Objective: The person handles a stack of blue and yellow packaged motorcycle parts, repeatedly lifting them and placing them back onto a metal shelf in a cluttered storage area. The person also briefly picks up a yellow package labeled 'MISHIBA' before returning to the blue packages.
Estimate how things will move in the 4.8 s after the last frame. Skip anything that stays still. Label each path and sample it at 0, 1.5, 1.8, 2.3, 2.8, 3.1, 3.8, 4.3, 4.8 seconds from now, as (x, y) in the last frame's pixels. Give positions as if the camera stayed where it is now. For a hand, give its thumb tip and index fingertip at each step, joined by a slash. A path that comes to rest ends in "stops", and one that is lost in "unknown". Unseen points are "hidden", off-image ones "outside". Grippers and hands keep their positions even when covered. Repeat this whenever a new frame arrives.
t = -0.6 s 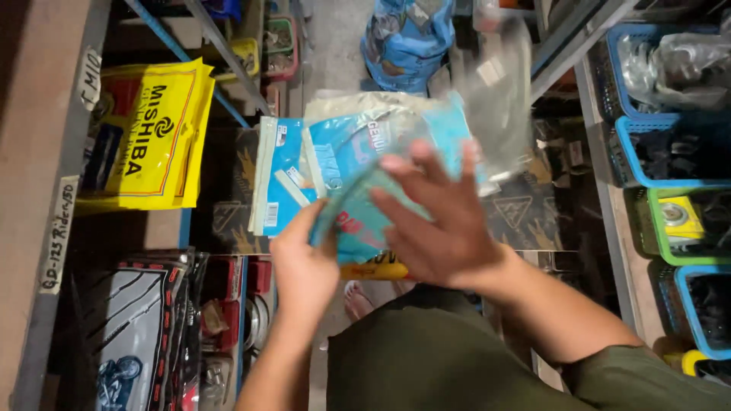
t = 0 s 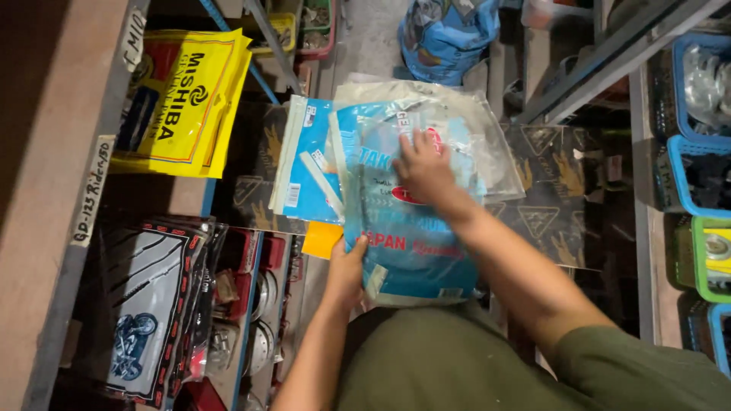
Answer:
clear and blue TAKASAGO parts bag: (411, 200) (390, 170) (373, 175) (384, 172) (399, 191) (401, 195) (401, 196) (400, 198) (400, 191)
dark cloth rag: hidden hidden hidden hidden (685, 187) (514, 225) (414, 211) (363, 178) (363, 145)
left hand: (365, 238)/(365, 234) (371, 240)/(365, 246) (370, 254)/(359, 255) (369, 239)/(364, 241) (381, 235)/(371, 226) (382, 228)/(347, 216) (398, 211)/(384, 192) (382, 236)/(354, 229) (382, 237)/(364, 231)
right hand: (392, 167)/(393, 149) (446, 170)/(456, 173) (426, 160)/(430, 152) (434, 156)/(442, 131) (394, 218)/(380, 192) (379, 186)/(373, 163) (414, 191)/(396, 173) (378, 182)/(362, 156) (380, 148)/(350, 132)

